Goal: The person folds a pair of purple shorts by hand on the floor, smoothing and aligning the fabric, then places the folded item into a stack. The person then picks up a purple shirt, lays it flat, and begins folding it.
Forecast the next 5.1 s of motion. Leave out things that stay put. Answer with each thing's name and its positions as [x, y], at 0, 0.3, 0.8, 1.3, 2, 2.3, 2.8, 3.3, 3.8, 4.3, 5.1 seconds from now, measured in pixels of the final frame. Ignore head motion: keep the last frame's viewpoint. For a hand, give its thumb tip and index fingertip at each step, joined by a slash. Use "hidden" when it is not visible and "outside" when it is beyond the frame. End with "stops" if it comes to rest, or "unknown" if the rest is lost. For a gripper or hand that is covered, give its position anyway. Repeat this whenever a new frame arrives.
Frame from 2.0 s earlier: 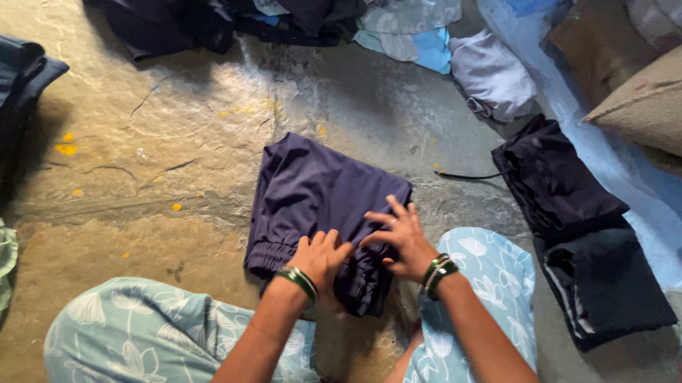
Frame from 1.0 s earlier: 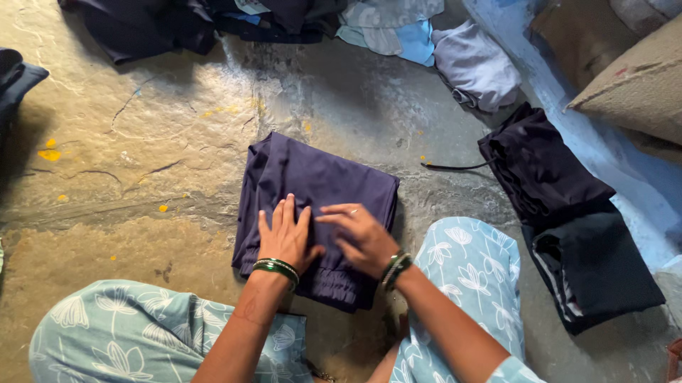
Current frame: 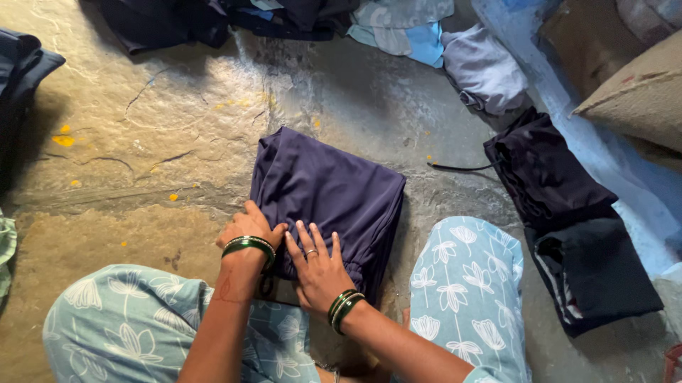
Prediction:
dark purple drawstring pants: [325, 213] [323, 211] [329, 215] [310, 211] [305, 200] [347, 192] [328, 195] [275, 200] [268, 200] [262, 207] [264, 212]
left hand: [286, 227]/[248, 212] [270, 199]/[239, 212] [270, 257]/[253, 242] [249, 186]/[224, 181] [249, 214]/[224, 214] [219, 191]/[196, 181] [204, 168]/[199, 171] [237, 206]/[197, 197] [221, 196]/[186, 189] [215, 196]/[171, 181] [282, 258]/[247, 180]
right hand: [297, 283]/[289, 231] [311, 247]/[306, 213] [292, 289]/[302, 224] [302, 243]/[317, 218] [390, 183]/[390, 188] [493, 182]/[483, 184] [430, 172]/[429, 158] [330, 200]/[328, 186] [316, 257]/[295, 233] [297, 290]/[279, 274] [266, 176]/[259, 149]

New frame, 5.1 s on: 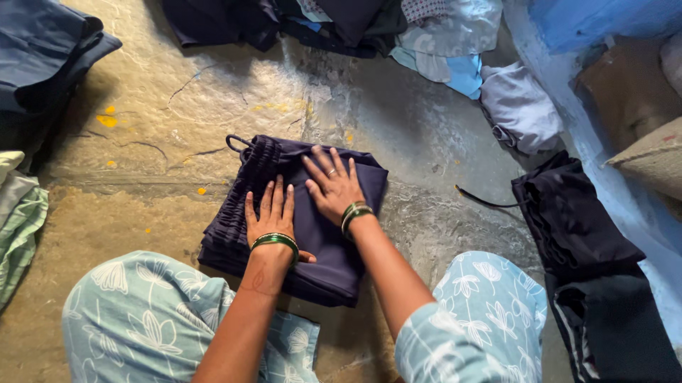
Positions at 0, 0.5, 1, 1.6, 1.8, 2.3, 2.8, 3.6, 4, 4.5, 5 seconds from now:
dark purple drawstring pants: [300, 218] [292, 224] [312, 203] [329, 201] [325, 201] [324, 201] [325, 191] [561, 172] [599, 198] [569, 224] [563, 227]
left hand: [312, 267]/[289, 184] [290, 204]/[265, 169] [286, 212]/[235, 200] [316, 264]/[303, 272] [307, 256]/[286, 260] [293, 247]/[285, 256] [302, 250]/[288, 234] [343, 234]/[314, 207] [344, 233]/[315, 206] [346, 236]/[318, 210] [347, 242]/[320, 214]
right hand: [308, 183]/[305, 155] [297, 224]/[313, 184] [326, 277]/[302, 256] [315, 306]/[314, 240] [313, 290]/[320, 233] [311, 301]/[317, 233] [341, 250]/[344, 207] [660, 199]/[637, 192] [581, 226]/[613, 191] [552, 238]/[574, 206] [521, 257]/[560, 217]

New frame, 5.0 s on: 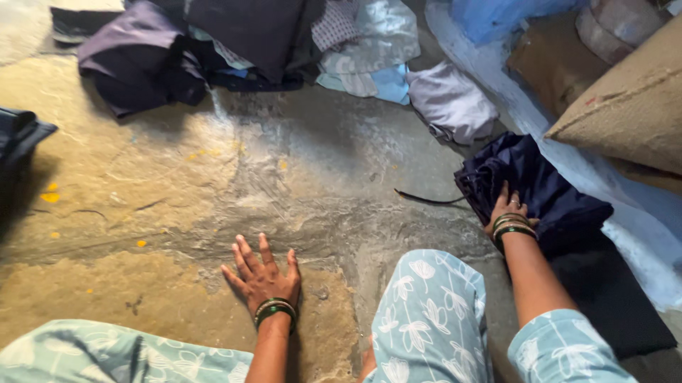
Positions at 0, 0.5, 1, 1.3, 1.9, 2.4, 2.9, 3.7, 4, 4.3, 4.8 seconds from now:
dark purple drawstring pants: [535, 191] [522, 186] stops
mauve-purple track pants: [139, 62] [139, 62] [139, 62] [139, 62] [139, 62] [139, 62] [139, 62] [139, 62] [154, 58] [155, 54] [187, 138]
left hand: [290, 253]/[259, 234] [290, 256]/[257, 236] [274, 253]/[251, 231] [246, 249]/[226, 217] [239, 235]/[213, 200] [251, 240]/[224, 210] [233, 237]/[214, 200] [242, 240]/[218, 207] [249, 241]/[225, 210] [255, 238]/[229, 209] [262, 248]/[243, 227]
right hand: [483, 230]/[509, 183] [431, 213]/[453, 189] [272, 280]/[308, 221] [274, 293]/[311, 223] [305, 258]/[312, 210] [287, 232]/[295, 194] [241, 235]/[225, 206] [177, 91]/[191, 74] [191, 67]/[199, 68] [181, 60]/[192, 56] [270, 150]/[261, 156]

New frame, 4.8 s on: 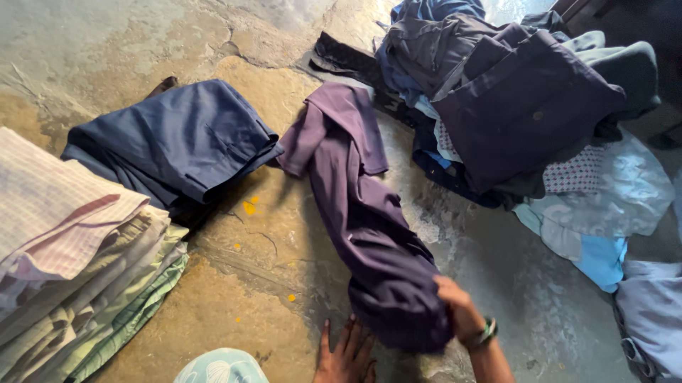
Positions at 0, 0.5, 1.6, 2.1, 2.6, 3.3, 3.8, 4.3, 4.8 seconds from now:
mauve-purple track pants: [357, 207] [355, 220] [366, 224] [377, 229] [375, 227] [370, 226] [373, 261] [363, 340] [348, 349]
left hand: [374, 366]/[369, 335] [357, 375]/[352, 342] [361, 377]/[364, 333] [363, 378]/[367, 334] [366, 373]/[366, 333] [364, 375]/[362, 334] outside/[346, 348] outside outside
right hand: [436, 291]/[420, 282] [374, 351]/[402, 333] [375, 332]/[392, 327] [383, 334]/[401, 326] [382, 332]/[396, 330] [379, 333]/[395, 328] outside outside outside/[478, 370]

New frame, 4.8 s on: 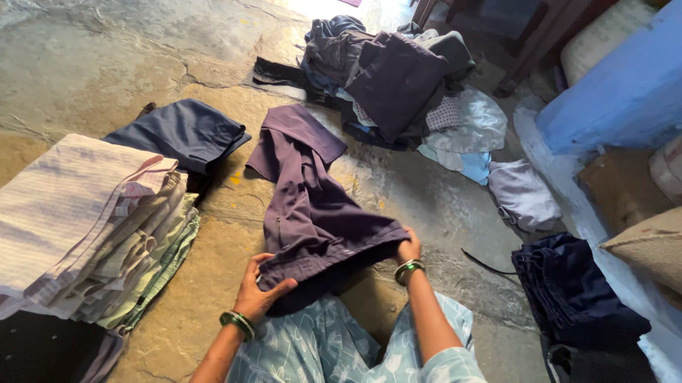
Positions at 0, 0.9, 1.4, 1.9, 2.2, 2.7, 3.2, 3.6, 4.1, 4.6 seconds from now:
mauve-purple track pants: [311, 213] [344, 220] [397, 82] [348, 182] [353, 184] [355, 192] [349, 200] [353, 207] [354, 203] [357, 213]
left hand: [292, 280]/[275, 254] [306, 120]/[299, 101] [282, 110]/[282, 68] [280, 242]/[285, 234] [289, 238]/[288, 230] [296, 252]/[306, 236] [276, 255]/[290, 235] [275, 269]/[285, 243] [286, 254]/[282, 241] [294, 261]/[285, 251]
right hand: [398, 230]/[396, 219] [409, 210]/[407, 208] [474, 187]/[484, 160] [409, 256]/[416, 238] [415, 241]/[411, 232] [399, 251]/[422, 235] [430, 274]/[437, 249] [430, 271]/[421, 259] [411, 268]/[410, 259] [440, 281]/[428, 272]

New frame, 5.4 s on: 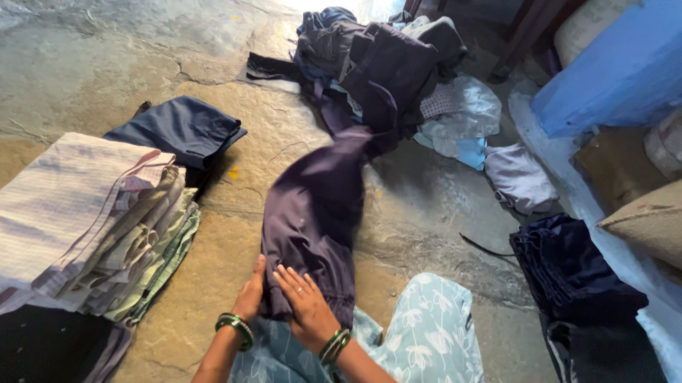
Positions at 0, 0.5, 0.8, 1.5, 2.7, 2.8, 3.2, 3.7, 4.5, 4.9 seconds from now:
mauve-purple track pants: [318, 213] [315, 208] [315, 208] [321, 195] [390, 47] [391, 39] [357, 166] [373, 161] [382, 165] [375, 176]
left hand: [266, 261]/[277, 282] [273, 264]/[265, 291] [274, 263]/[266, 289] [306, 247]/[315, 261] outside [294, 11]/[303, 4] [316, 184]/[302, 185] [346, 169]/[344, 154] [348, 175]/[346, 163] [327, 182]/[321, 172]
right hand: [297, 316]/[280, 275] [281, 324]/[283, 270] [284, 322]/[284, 272] [334, 290]/[315, 257] [472, 150]/[461, 135] [490, 155]/[477, 135] [478, 230]/[482, 231] [486, 210]/[509, 218] [399, 204]/[407, 179] [419, 212]/[407, 186]

